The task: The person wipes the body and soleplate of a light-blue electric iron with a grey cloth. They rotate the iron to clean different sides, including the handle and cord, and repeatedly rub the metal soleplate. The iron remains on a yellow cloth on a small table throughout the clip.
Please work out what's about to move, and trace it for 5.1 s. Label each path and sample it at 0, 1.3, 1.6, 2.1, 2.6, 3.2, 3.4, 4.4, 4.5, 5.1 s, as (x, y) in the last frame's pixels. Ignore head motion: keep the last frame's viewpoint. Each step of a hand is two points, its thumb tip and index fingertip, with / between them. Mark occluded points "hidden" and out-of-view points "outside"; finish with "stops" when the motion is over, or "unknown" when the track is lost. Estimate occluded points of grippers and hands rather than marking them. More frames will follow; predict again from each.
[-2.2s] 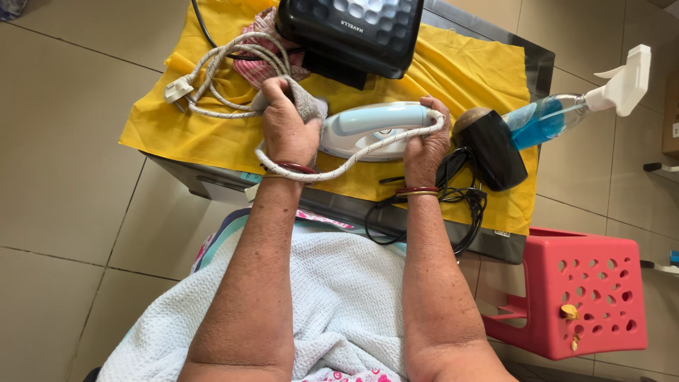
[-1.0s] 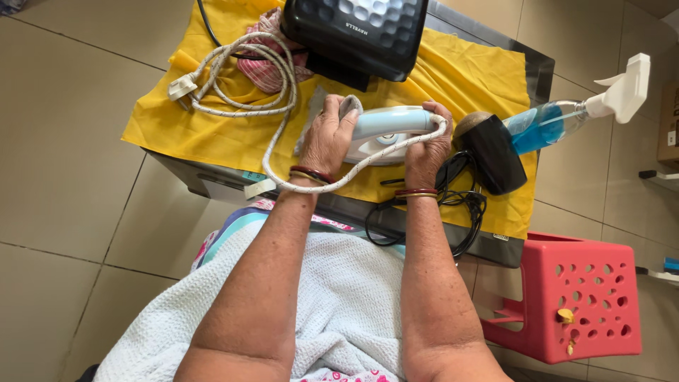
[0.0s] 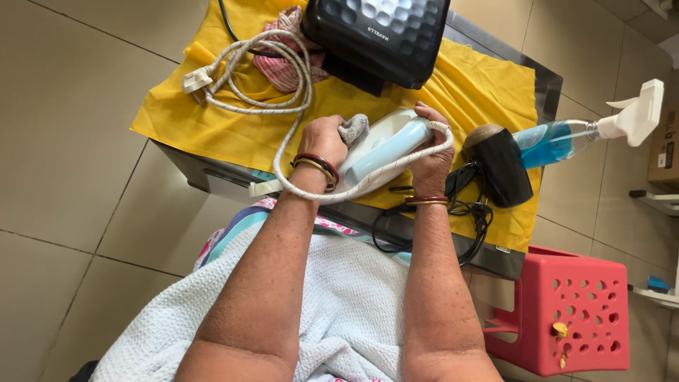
light-blue and white electric iron: (380, 154) (370, 160) (365, 172) (382, 157) (388, 150) (380, 147) (375, 144) (376, 164) stops
grey cloth: (353, 127) (361, 105) (366, 106) (359, 122) (342, 140) (322, 171) (318, 178) (414, 190) (426, 188) (413, 179)
left hand: (340, 134)/(346, 123) (353, 123)/(360, 105) (354, 120)/(362, 108) (349, 139)/(358, 130) (330, 158)/(328, 149) (351, 206)/(339, 186) (347, 208)/(345, 178) (335, 192)/(317, 157) (343, 189)/(320, 150) (350, 177)/(340, 147)
right hand: (414, 129)/(417, 110) (394, 135)/(407, 107) (389, 141)/(399, 114) (417, 125)/(432, 108) (430, 125)/(445, 114) (404, 158)/(421, 163) (378, 180)/(392, 183) (406, 183)/(449, 181) (416, 184)/(451, 181) (425, 179)/(435, 177)

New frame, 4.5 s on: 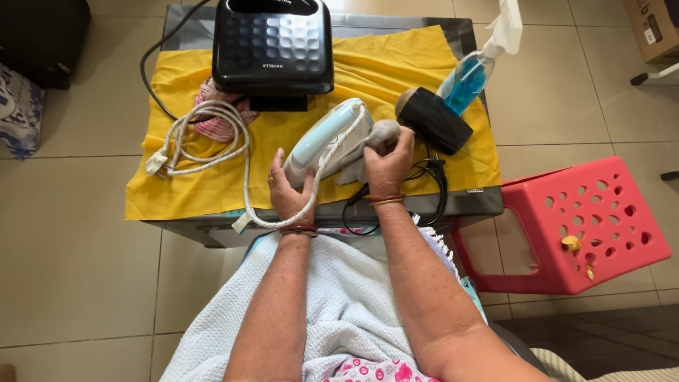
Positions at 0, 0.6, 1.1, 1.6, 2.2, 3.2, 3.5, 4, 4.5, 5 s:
light-blue and white electric iron: (327, 142) (324, 140) (304, 156) (301, 159) (295, 162) (298, 170) (289, 171) (281, 188) (269, 170) (281, 164)
grey cloth: (373, 143) (365, 143) (348, 129) (348, 131) (357, 135) (350, 148) (349, 175) (331, 172) (336, 180) (284, 127)
left hand: (312, 173)/(280, 151) (311, 161)/(293, 142) (298, 168)/(266, 152) (290, 169)/(258, 159) (286, 166)/(246, 160) (284, 171)/(241, 157) (278, 179)/(231, 166) (294, 212)/(248, 181) (288, 208)/(245, 175) (288, 202)/(250, 172)
right hand: (365, 144)/(389, 128) (374, 138)/(381, 132) (359, 138)/(350, 119) (357, 141)/(346, 122) (364, 141)/(360, 122) (357, 155)/(359, 143) (353, 171)/(358, 160) (331, 171)/(322, 151) (338, 172)/(340, 152) (310, 138)/(298, 116)

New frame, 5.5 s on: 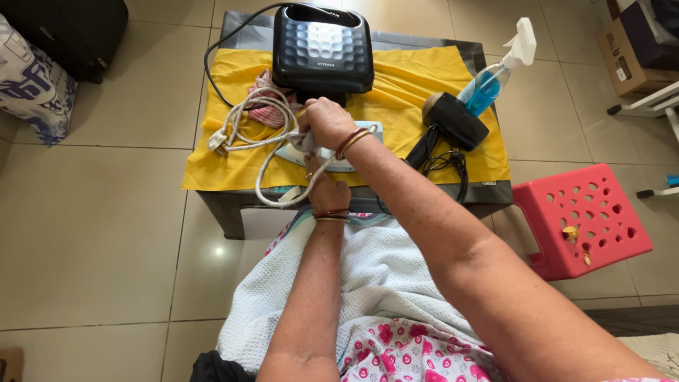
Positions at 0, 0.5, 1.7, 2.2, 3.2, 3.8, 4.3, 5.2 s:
light-blue and white electric iron: (332, 151) (335, 146) (337, 148) (365, 161) (386, 298) (403, 321) (415, 318) (424, 320)
grey cloth: (304, 141) (366, 116) (390, 142) (393, 179) (414, 314) (439, 319) (455, 307) (458, 334)
left hand: (337, 180)/(312, 154) (340, 178)/(309, 151) (329, 139)/(343, 134) (337, 154)/(359, 161) (359, 274)/(372, 287) (380, 295)/(389, 300) (407, 312)/(405, 300) (421, 321)/(418, 294)
right hand: (313, 136)/(302, 131) (385, 120)/(368, 111) (396, 150)/(396, 132) (401, 191)/(391, 188) (393, 348)/(386, 349) (429, 332)/(427, 333) (470, 317)/(463, 317) (444, 353)/(443, 350)

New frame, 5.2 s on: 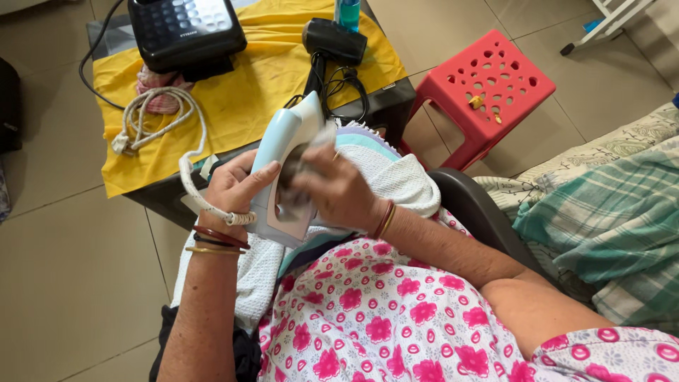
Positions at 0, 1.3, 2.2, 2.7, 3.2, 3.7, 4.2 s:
light-blue and white electric iron: (286, 170) (299, 176) (307, 192) (292, 214) (311, 170) (309, 170) (263, 139)
grey cloth: (308, 164) (341, 103) (346, 118) (301, 178) (337, 119) (322, 105) (283, 131)
left hand: (273, 165)/(281, 156) (293, 201)/(294, 165) (304, 212)/(305, 185) (312, 213)/(309, 191) (245, 159)/(237, 145) (285, 171)/(272, 150) (234, 157)/(237, 142)
right hand: (307, 185)/(298, 179) (357, 109)/(340, 87) (336, 126)/(337, 112) (314, 208)/(293, 165) (334, 145)/(333, 110) (308, 141)/(311, 92) (275, 178)/(275, 144)

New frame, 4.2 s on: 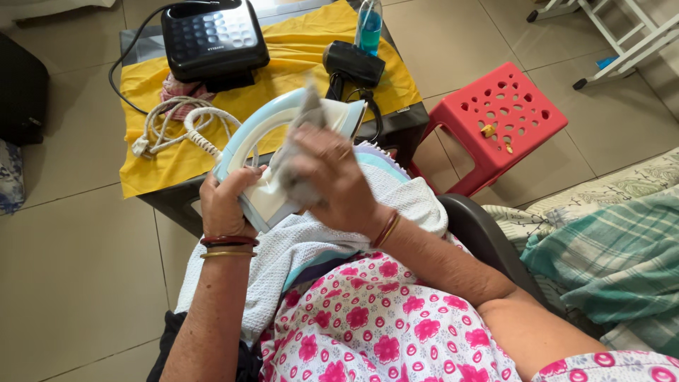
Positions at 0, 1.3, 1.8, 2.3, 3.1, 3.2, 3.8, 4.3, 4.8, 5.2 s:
light-blue and white electric iron: (278, 154) (287, 158) (286, 165) (289, 167) (279, 153) (277, 157) (279, 155) (291, 165) (255, 147) (240, 133)
grey cloth: (299, 149) (301, 159) (310, 149) (309, 165) (295, 176) (338, 121) (334, 146) (372, 122) (273, 188) (265, 188)
left hand: (249, 170)/(253, 155) (265, 180)/(257, 161) (265, 172)/(258, 157) (258, 169)/(259, 163) (225, 160)/(233, 159) (223, 159)/(232, 160) (218, 159)/(230, 167) (228, 166)/(236, 175) (203, 153)/(214, 144) (177, 150)/(197, 131)
right hand: (288, 193)/(291, 161) (290, 224)/(291, 180) (310, 190)/(303, 164) (323, 187)/(311, 170) (302, 204)/(293, 183) (342, 140)/(340, 118) (332, 174)/(321, 161) (385, 93)/(367, 86) (276, 219)/(263, 189) (274, 235)/(253, 220)

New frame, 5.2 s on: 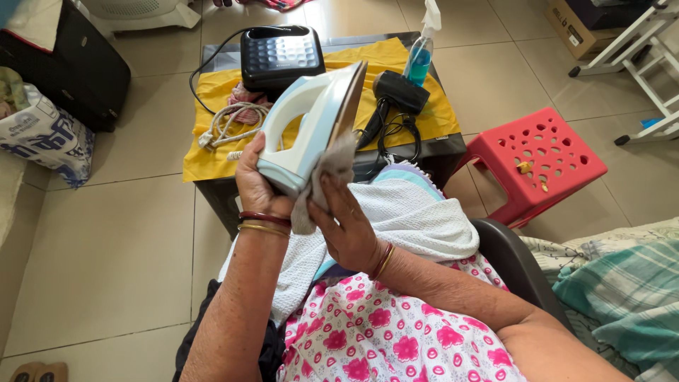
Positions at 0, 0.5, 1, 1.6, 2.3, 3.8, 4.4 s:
light-blue and white electric iron: (310, 127) (310, 116) (311, 112) (326, 125) (332, 135) stops
grey cloth: (324, 175) (316, 197) (317, 199) (355, 172) (346, 190) (422, 82) (406, 99)
left hand: (259, 132)/(275, 121) (256, 126)/(271, 117) (254, 127)/(269, 125) (265, 133)/(277, 137) (272, 138)/(288, 139) (268, 133)/(286, 135) (270, 134)/(285, 135)
right hand: (323, 218)/(310, 199) (325, 203)/(335, 182) (322, 203)/(333, 181) (362, 179)/(366, 162) (345, 214)/(344, 200) (426, 92)/(432, 75) (415, 101)/(419, 89)

